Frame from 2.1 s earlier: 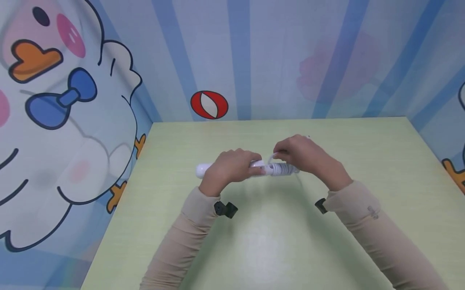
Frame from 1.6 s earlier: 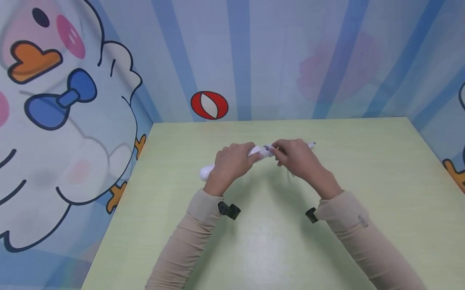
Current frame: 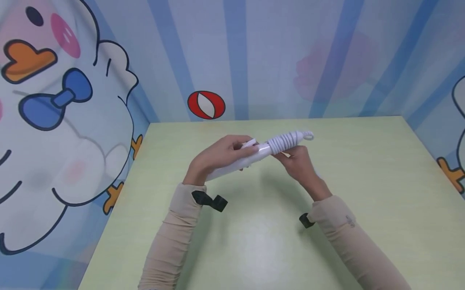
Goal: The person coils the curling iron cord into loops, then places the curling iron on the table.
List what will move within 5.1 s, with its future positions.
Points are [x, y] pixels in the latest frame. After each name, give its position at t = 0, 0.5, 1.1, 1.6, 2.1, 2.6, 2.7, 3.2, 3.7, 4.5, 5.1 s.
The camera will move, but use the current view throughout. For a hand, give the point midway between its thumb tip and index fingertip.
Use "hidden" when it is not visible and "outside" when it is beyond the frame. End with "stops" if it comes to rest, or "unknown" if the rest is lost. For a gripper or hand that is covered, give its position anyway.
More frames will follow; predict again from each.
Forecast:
white curling iron with cord: [254, 155] [254, 167] [246, 173] [244, 166] [243, 146] [243, 140] [244, 141] [250, 147] [253, 161] [247, 176] [247, 158]
left hand: [255, 150] [252, 164] [255, 171] [249, 163] [248, 147] [246, 137] [247, 137] [251, 142] [254, 158] [255, 172] [250, 155]

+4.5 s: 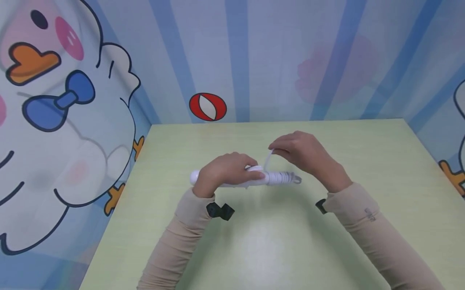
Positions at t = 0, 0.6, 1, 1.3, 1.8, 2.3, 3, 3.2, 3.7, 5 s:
white curling iron with cord: [248, 178] [248, 160] [246, 152] [248, 153] [252, 157] [257, 163] [258, 180] [259, 183] [260, 189] [259, 189]
left hand: [256, 174] [251, 158] [248, 148] [250, 145] [257, 150] [258, 159] [258, 178] [260, 182] [263, 187] [264, 186]
right hand: [269, 152] [267, 153] [265, 155] [263, 159] [265, 157] [273, 157] [275, 169] [275, 172] stops

